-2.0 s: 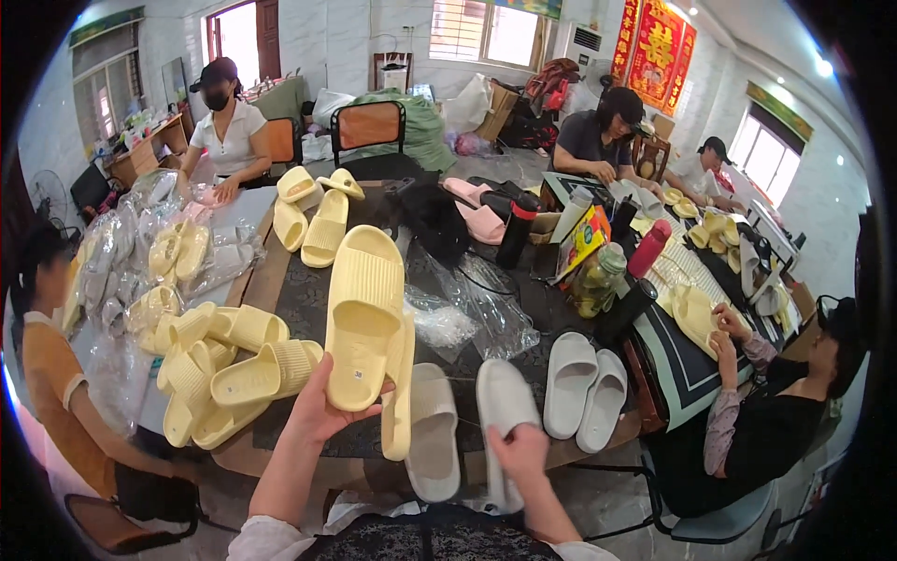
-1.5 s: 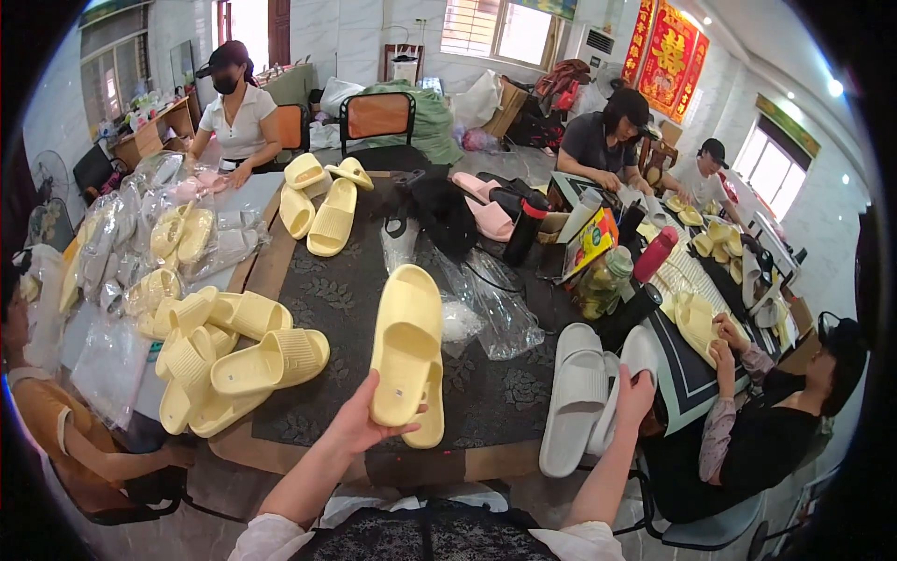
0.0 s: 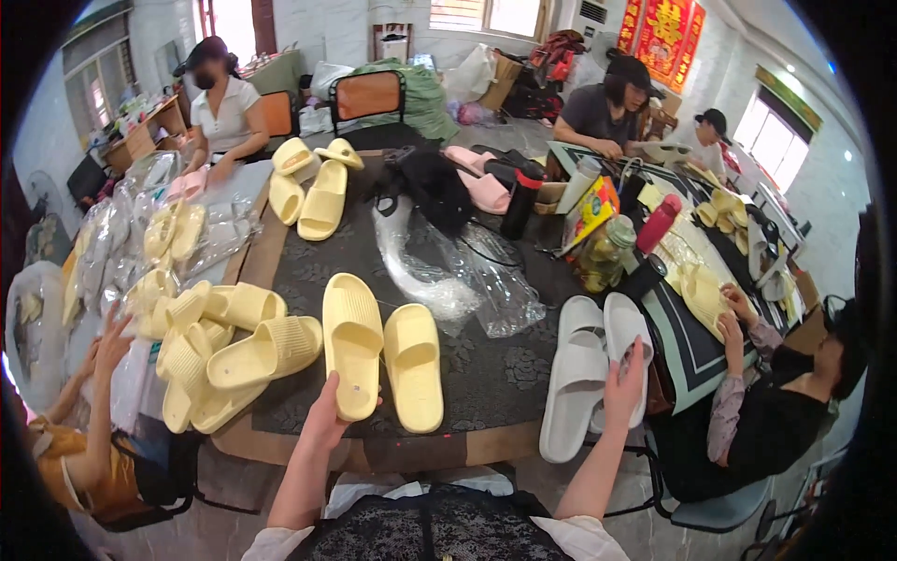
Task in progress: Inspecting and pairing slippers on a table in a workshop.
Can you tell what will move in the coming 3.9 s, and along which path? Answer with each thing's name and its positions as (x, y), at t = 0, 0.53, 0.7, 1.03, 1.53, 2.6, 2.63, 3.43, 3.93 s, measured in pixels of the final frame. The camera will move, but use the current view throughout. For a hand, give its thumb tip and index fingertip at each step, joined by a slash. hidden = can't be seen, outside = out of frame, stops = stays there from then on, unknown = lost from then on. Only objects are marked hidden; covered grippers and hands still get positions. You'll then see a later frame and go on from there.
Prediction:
light gray slipper: (626, 348) (614, 388) stops
yellow slipper: (352, 345) (371, 346) (427, 358) (449, 360) (448, 369) (444, 390) (444, 390) (431, 394) (436, 394)
yellow slipper: (413, 367) (413, 367) (413, 367) (413, 367) (398, 377) (354, 378) (355, 377) (363, 390) (374, 402)
left hand: (333, 372)/(362, 370) (349, 381)/(379, 379) (398, 396)/(417, 407) (439, 404)/(427, 390) (389, 373)/(390, 343) (337, 376)/(333, 349) (338, 375)/(335, 348) (343, 384)/(342, 360) (376, 369)/(367, 351)
right hand: (616, 367)/(641, 338) (482, 387)/(488, 356) (453, 388)/(465, 350) (459, 384)/(474, 362) (464, 383)/(474, 365) (511, 378)/(510, 370) (508, 378)/(511, 368) (454, 412)/(460, 379) (460, 415)/(468, 381)

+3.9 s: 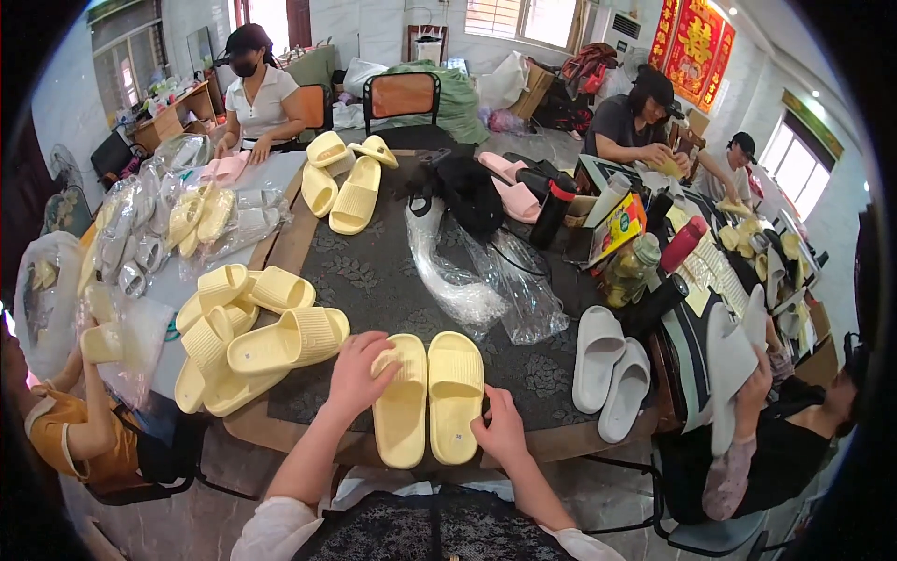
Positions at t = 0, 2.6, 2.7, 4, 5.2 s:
left hand: (400, 367)/(393, 349) (436, 334)/(436, 334) (436, 334)/(436, 334) (436, 343)/(434, 347) (432, 341)/(431, 346)
right hand: (478, 419)/(488, 386) (447, 337)/(449, 335) (447, 337)/(450, 335) (440, 345)/(443, 340) (438, 346)/(440, 341)

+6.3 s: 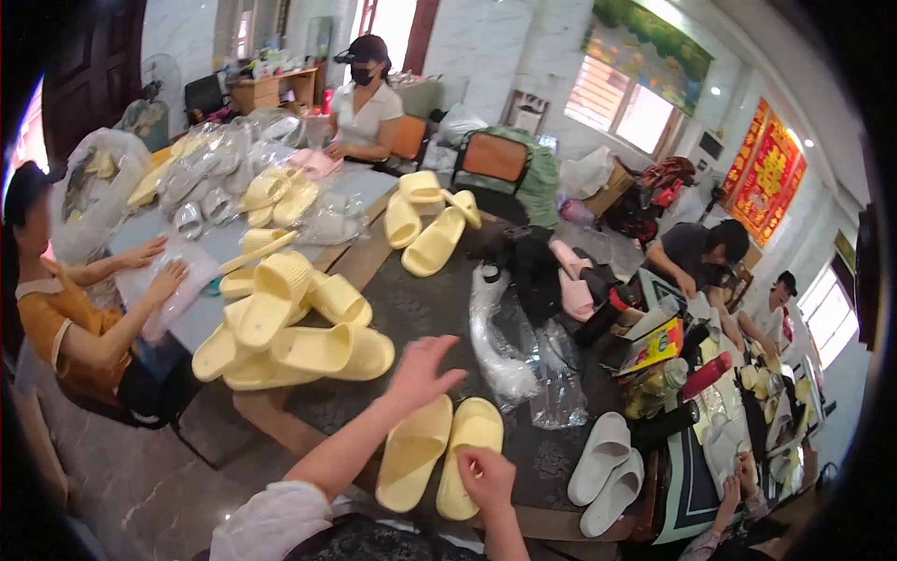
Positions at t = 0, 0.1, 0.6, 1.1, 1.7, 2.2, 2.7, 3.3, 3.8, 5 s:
yellow slipper: (469, 452) (469, 452) (473, 445) (592, 443) (628, 460) (625, 453) stops
yellow slipper: (415, 453) (415, 453) (419, 435) (532, 445) (577, 435) (587, 428) stops
yellow slipper: (273, 297) (273, 297) (275, 288) (287, 240) (476, 439) (508, 462) (535, 483) (461, 451) (459, 457) (457, 459)
yellow slipper: (252, 258) (252, 258) (266, 248) (296, 285) (435, 466) (462, 496) (486, 471) (410, 437) stops
left hand: (461, 374)/(454, 340) (428, 352)/(418, 315) (270, 273)/(283, 252) (257, 245)/(243, 209) (455, 423)/(484, 405) (490, 458)/(515, 430) (492, 468)/(519, 436) (425, 428)/(432, 396) (445, 395)/(446, 393) (454, 381)/(453, 376)
right hand: (461, 457)/(465, 453) (457, 469)/(463, 464) (428, 442)/(448, 450) (548, 458)/(554, 463) (597, 456)/(612, 459) (495, 484)/(566, 445) (553, 485)/(579, 466) (475, 458)/(499, 434) (475, 420)/(487, 409) (451, 399)/(457, 401)

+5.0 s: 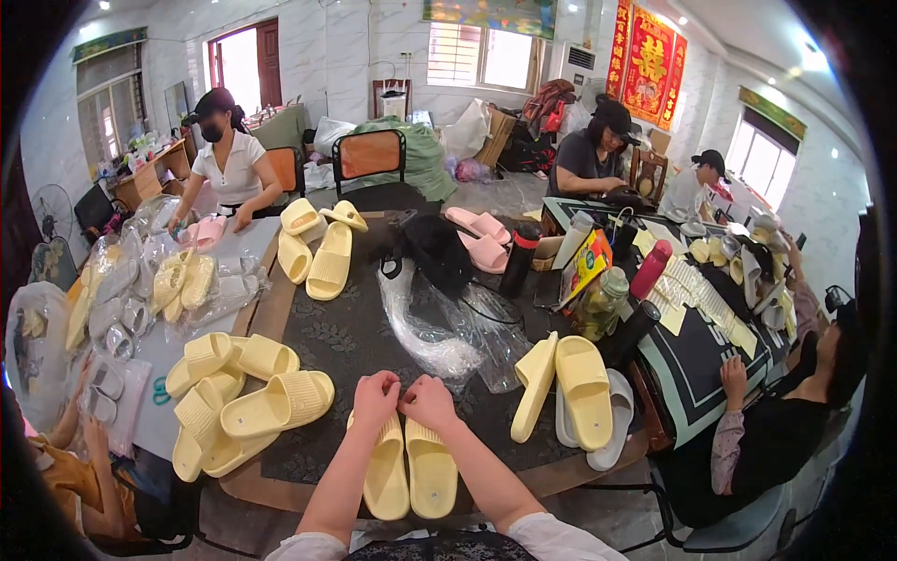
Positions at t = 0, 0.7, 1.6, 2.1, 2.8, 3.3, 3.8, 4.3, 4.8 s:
right hand: (404, 404)/(411, 402) (411, 387)/(414, 385) (414, 387)/(418, 386) (415, 386)/(416, 385) (413, 387)/(415, 385) (418, 384)/(420, 383) (416, 385)/(417, 383) (417, 384)/(419, 383) (425, 384)/(427, 384)

